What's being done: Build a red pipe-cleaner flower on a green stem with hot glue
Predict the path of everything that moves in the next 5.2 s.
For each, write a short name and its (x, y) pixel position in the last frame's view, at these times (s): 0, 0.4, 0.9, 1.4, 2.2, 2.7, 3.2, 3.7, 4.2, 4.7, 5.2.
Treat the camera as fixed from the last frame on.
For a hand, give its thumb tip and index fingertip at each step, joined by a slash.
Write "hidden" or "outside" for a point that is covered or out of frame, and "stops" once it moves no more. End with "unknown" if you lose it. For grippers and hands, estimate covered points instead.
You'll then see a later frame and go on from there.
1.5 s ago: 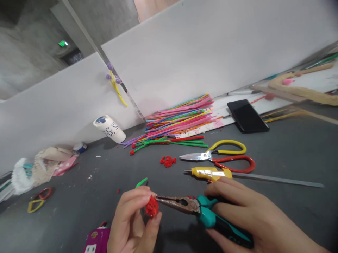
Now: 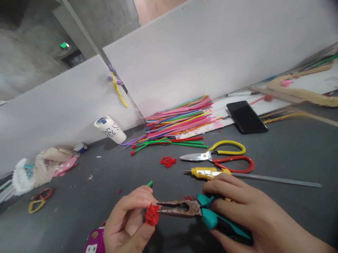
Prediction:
left hand: (149, 223)/(148, 206) (150, 223)/(149, 206) (150, 222)/(149, 205) (153, 216)/(148, 205) (153, 211)/(144, 205) (156, 218)/(144, 215) (153, 230)/(146, 201) (152, 219)/(153, 205) (148, 223)/(151, 209) stops
right hand: (214, 216)/(211, 227) (214, 215)/(210, 227) (214, 214)/(214, 229) (222, 210)/(216, 216) (214, 214)/(211, 224) (210, 221)/(209, 234) (210, 219)/(208, 233) (212, 212)/(211, 226) (213, 217)/(207, 227) (213, 218)/(209, 232) (213, 219)/(209, 230)

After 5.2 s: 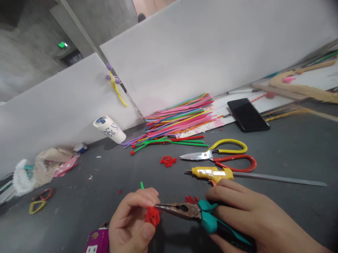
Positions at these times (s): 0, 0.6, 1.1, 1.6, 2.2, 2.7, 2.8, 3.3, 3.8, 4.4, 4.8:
red pipe-cleaner flower on green stem: (153, 215) (154, 213) (155, 209) (152, 213) (156, 207) (156, 208) (156, 207) (156, 206) (153, 209) stops
teal-handled needle-nose pliers: (205, 214) (206, 213) (206, 210) (207, 211) (207, 208) (207, 207) (206, 207) (207, 206) (206, 205) (205, 211) (206, 212)
left hand: (149, 225)/(152, 209) (151, 222)/(152, 206) (154, 215)/(152, 203) (153, 221)/(149, 205) (155, 215)/(149, 206) (156, 213)/(152, 207) (157, 211)/(152, 205) (157, 210)/(152, 203) (151, 213)/(150, 201) (153, 216)/(147, 207) (155, 217)/(150, 205)
right hand: (215, 221)/(211, 232) (219, 217)/(215, 225) (222, 214)/(214, 216) (214, 218)/(213, 231) (217, 212)/(220, 228) (219, 212)/(218, 225) (220, 211)/(215, 222) (227, 207)/(215, 212) (218, 205)/(211, 211) (213, 218)/(214, 234) (212, 219)/(212, 234)

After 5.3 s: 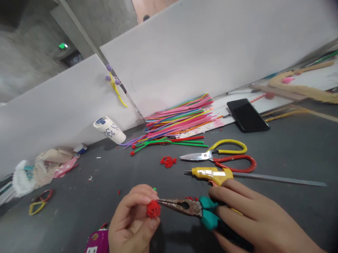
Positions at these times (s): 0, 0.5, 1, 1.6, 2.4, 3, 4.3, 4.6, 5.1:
red pipe-cleaner flower on green stem: (153, 209) (155, 205) (151, 210) (155, 212) (155, 212) (154, 217) (153, 211) stops
left hand: (155, 214)/(150, 205) (152, 215)/(150, 198) (151, 218)/(148, 202) (155, 220)/(152, 205) (153, 212)/(152, 202) (150, 224)/(152, 212) (153, 216)/(151, 205) (152, 222)/(148, 209) (153, 220)/(148, 207)
right hand: (219, 212)/(214, 225) (225, 213)/(216, 216) (219, 210)/(215, 220) (220, 212)/(215, 227) (218, 209)/(212, 216) (216, 216)/(216, 234) (223, 209)/(215, 217) (217, 215)/(213, 227) (215, 217)/(208, 228)

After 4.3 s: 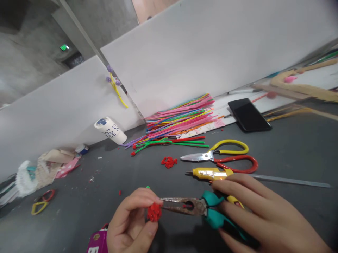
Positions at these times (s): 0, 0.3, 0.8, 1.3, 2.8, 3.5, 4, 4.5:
red pipe-cleaner flower on green stem: (154, 212) (154, 213) (155, 213) (155, 210) (155, 221) (156, 220) (155, 215) (156, 214)
teal-handled needle-nose pliers: (211, 209) (209, 212) (208, 215) (208, 212) (210, 217) (209, 217) (208, 214) (209, 212)
left hand: (154, 217)/(152, 206) (153, 223)/(149, 210) (154, 221)/(149, 208) (146, 216)/(149, 203) (154, 230)/(152, 214) (153, 233)/(154, 213) (153, 225)/(154, 208) (154, 225)/(155, 210)
right hand: (225, 210)/(217, 218) (219, 216)/(215, 228) (217, 218)/(209, 229) (222, 214)/(217, 228) (219, 219)/(216, 234) (218, 218)/(214, 234) (223, 215)/(216, 220) (222, 209)/(216, 218)

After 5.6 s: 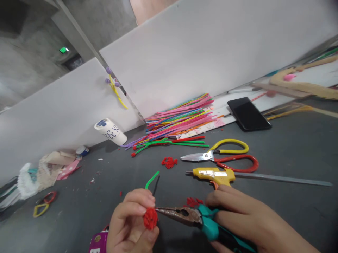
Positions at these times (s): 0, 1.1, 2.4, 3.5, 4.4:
red pipe-cleaner flower on green stem: (150, 218) (158, 207) (156, 214) stops
teal-handled needle-nose pliers: (205, 219) (209, 208) (206, 214) stops
left hand: (155, 227)/(145, 215) (157, 212)/(154, 199) (157, 220)/(151, 211) (154, 221)/(153, 207) (157, 222)/(151, 208)
right hand: (217, 222)/(215, 241) (225, 208)/(219, 216) (215, 222)/(214, 233) (222, 213)/(215, 217) (218, 214)/(210, 223)

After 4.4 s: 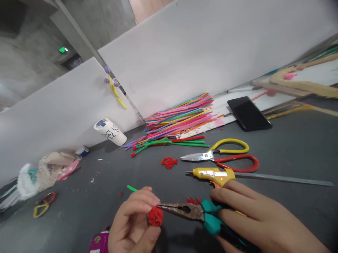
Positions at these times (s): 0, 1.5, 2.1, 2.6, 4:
red pipe-cleaner flower on green stem: (155, 216) (147, 204) (149, 189) (153, 203) (159, 234)
teal-handled needle-nose pliers: (208, 215) (209, 193) (211, 191) (207, 191) (232, 219)
left hand: (156, 224)/(150, 210) (147, 205)/(140, 191) (156, 195)/(142, 181) (159, 209)/(151, 199) (159, 236)/(148, 240)
right hand: (218, 216)/(210, 225) (210, 210)/(214, 218) (211, 213)/(211, 213) (207, 214)/(204, 208) (238, 234)/(243, 248)

